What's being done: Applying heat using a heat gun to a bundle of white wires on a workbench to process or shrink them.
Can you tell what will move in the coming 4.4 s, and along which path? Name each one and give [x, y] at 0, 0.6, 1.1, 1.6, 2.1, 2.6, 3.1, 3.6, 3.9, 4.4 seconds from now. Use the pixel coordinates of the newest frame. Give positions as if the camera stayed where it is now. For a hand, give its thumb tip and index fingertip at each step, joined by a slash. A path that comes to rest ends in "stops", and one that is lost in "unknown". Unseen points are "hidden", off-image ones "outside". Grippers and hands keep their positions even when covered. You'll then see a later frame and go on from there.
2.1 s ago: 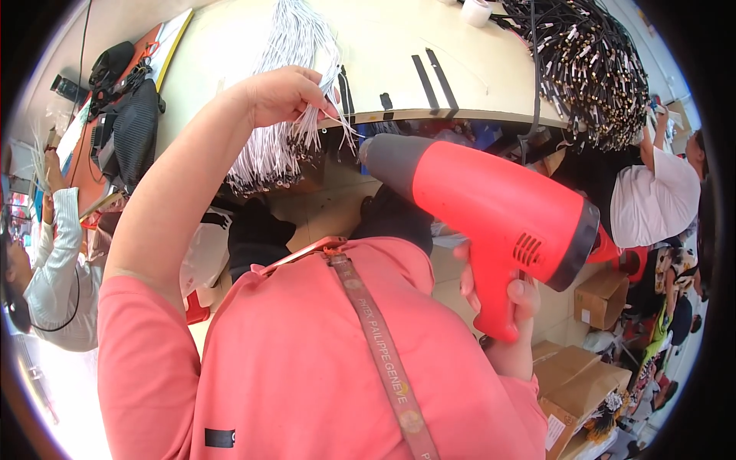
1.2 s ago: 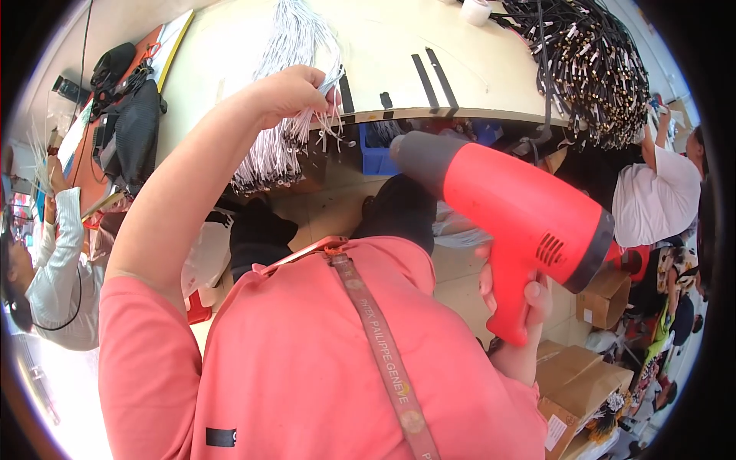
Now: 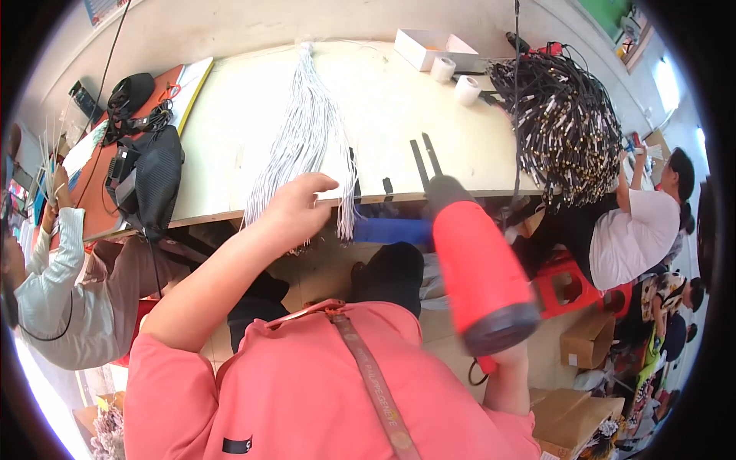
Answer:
red heat gun: [476, 267] [488, 225] [518, 222] [431, 78] [442, 71] [428, 58] stops
thin loose white strand: hidden hidden [376, 119] [376, 119] [376, 119] [376, 119] [366, 100] [356, 109] [347, 174] [416, 221]
left hand: [321, 205]/[333, 185] [259, 122]/[261, 116] [304, 81]/[285, 75] [279, 92]/[271, 86] [275, 97]/[273, 92] unknown
right hand: [471, 330]/[484, 276] [477, 283]/[512, 251] [517, 286]/[498, 261] [472, 137]/[466, 96] [458, 106]/[462, 74] [384, 107]/[381, 100] [368, 94]/[368, 98] [356, 98]/[354, 104] [346, 149]/[344, 152] [510, 73]/[510, 86]

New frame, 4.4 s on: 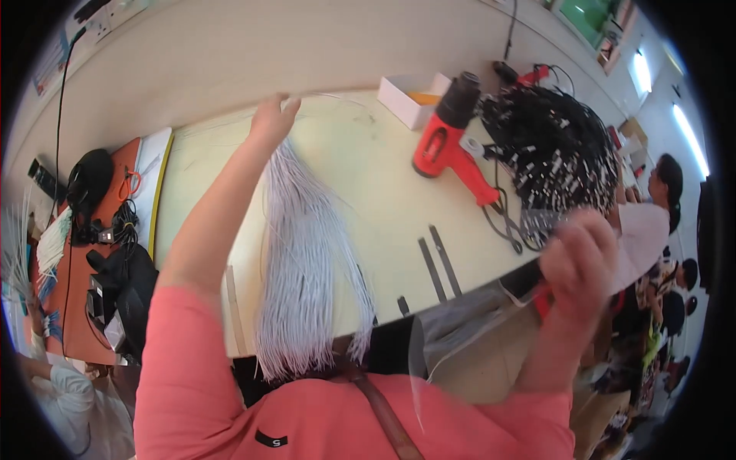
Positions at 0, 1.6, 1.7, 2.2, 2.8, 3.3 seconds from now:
bundle of white wires: [301, 236] [301, 236] [301, 236] [311, 229] [346, 222] [345, 180]
left hand: [301, 101]/[282, 93] [286, 149]/[266, 141] [289, 147]/[268, 137] [284, 131]/[275, 129] [265, 99]/[267, 103] [276, 143]/[271, 136]
right hand: [572, 219]/[571, 240] [329, 185]/[329, 171] [323, 190]/[323, 176] [287, 171]/[306, 152] [315, 168]/[306, 156] [368, 139]/[363, 99]

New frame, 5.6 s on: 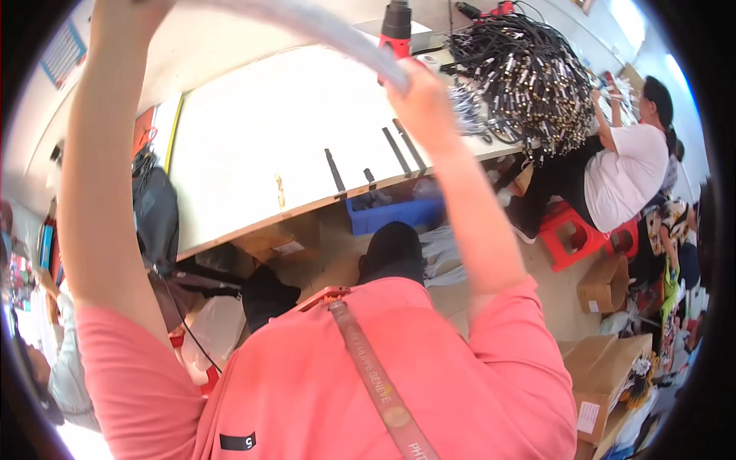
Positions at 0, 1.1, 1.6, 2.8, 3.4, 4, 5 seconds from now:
red heat gun: [396, 44] [396, 44] [396, 44] [446, 38] [390, 68] [383, 71] [371, 76]
bundle of white wires: [339, 37] [289, 176] [282, 178] stops
right hand: [392, 83]/[389, 70] [337, 167]/[345, 131] [373, 177]/[379, 150] [520, 87]/[493, 93] [461, 90]/[453, 101] [451, 85]/[447, 97] [432, 91]/[435, 107]

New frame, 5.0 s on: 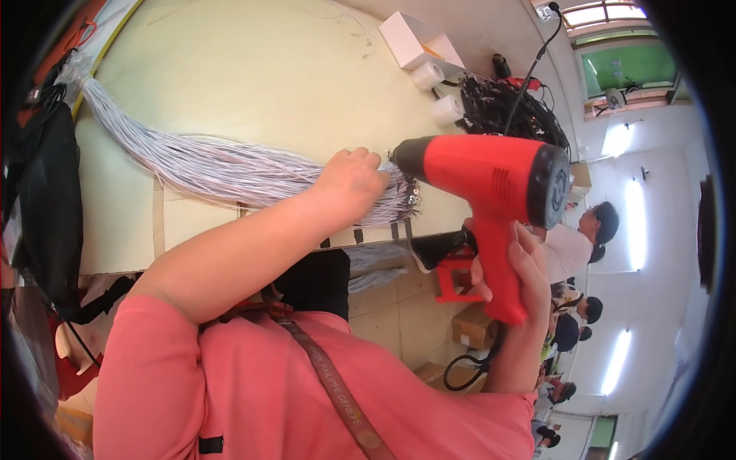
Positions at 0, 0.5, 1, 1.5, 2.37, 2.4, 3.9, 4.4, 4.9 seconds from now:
red heat gun: [483, 172] [498, 177] [544, 205] [550, 190] [533, 173] [534, 175] [546, 201] [557, 234] [557, 225]
bundle of white wires: [230, 170] [230, 170] [230, 170] [278, 177] [281, 172] [284, 174] [246, 160] [244, 162] [238, 159]
left hand: [369, 188]/[378, 181] [369, 187]/[375, 180] [365, 176]/[359, 162] [353, 120]/[341, 111] [351, 130]/[340, 119] [351, 126]/[340, 117] [371, 181]/[368, 164] [368, 185]/[361, 168] [361, 129]/[364, 111]
right hand: [523, 242]/[489, 220] [525, 247]/[493, 225] [539, 268]/[512, 239] [531, 252]/[502, 225] [513, 235]/[489, 205] [513, 238]/[490, 208] [525, 260]/[497, 229] [534, 297]/[496, 264] [532, 283]/[500, 252]

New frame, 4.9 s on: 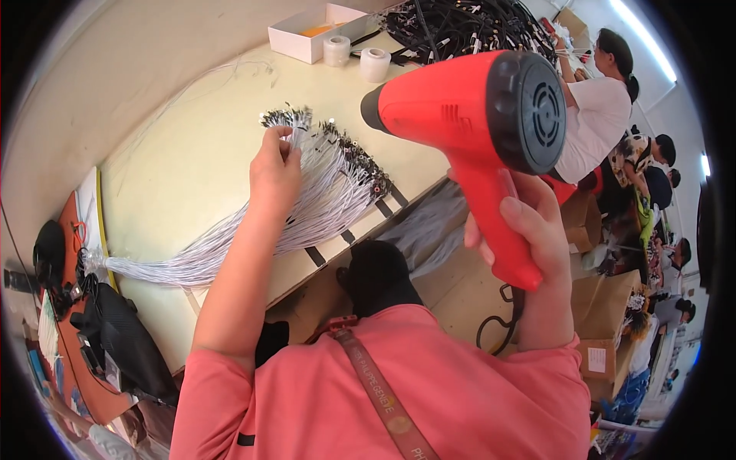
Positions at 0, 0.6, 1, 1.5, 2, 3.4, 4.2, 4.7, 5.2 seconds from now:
red heat gun: [460, 109] [422, 103] [433, 122] [428, 114] [420, 94] [497, 160] [478, 158] [516, 173] [462, 140]
left hand: [298, 151]/[289, 135] [311, 162]/[310, 160] [317, 169]/[315, 171] [314, 168]/[311, 168] [329, 180]/[325, 175] [333, 177]/[317, 170] [349, 241]/[337, 225] [341, 192]/[335, 192] [324, 171]/[316, 163]
right hand: [511, 194]/[472, 173] [469, 174]/[441, 152] [482, 194]/[456, 164] [478, 179]/[453, 155] [471, 162]/[440, 146] [545, 240]/[502, 206] [528, 247]/[495, 207] [555, 266]/[527, 221] [510, 234]/[478, 194]

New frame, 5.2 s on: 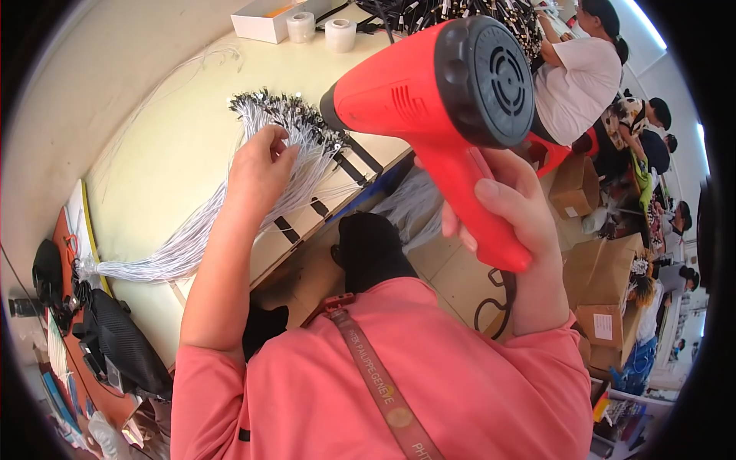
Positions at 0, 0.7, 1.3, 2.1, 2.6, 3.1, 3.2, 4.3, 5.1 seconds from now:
red heat gun: [420, 90] [480, 170] [458, 138] [448, 100] [449, 86] [453, 92] [451, 91] [324, 30] [335, 30]
bundle of white wires: [209, 228] [228, 217] [228, 217] [228, 217] [228, 217] [228, 217] [228, 217] [232, 221] [118, 213]
left hand: [293, 147]/[285, 140] [253, 132]/[253, 132] [236, 247]/[235, 245] [224, 281]/[222, 275] [218, 282]/[217, 276] [164, 277]/[154, 272] [159, 277]/[144, 272] [139, 252]/[110, 268] unknown
right hand: [485, 189]/[449, 149] [511, 241]/[473, 202] [488, 192]/[450, 163] [475, 158]/[436, 137] [477, 146]/[440, 126] [458, 152]/[493, 103] [458, 149]/[492, 103] [374, 71]/[372, 34] [465, 196]/[463, 173]

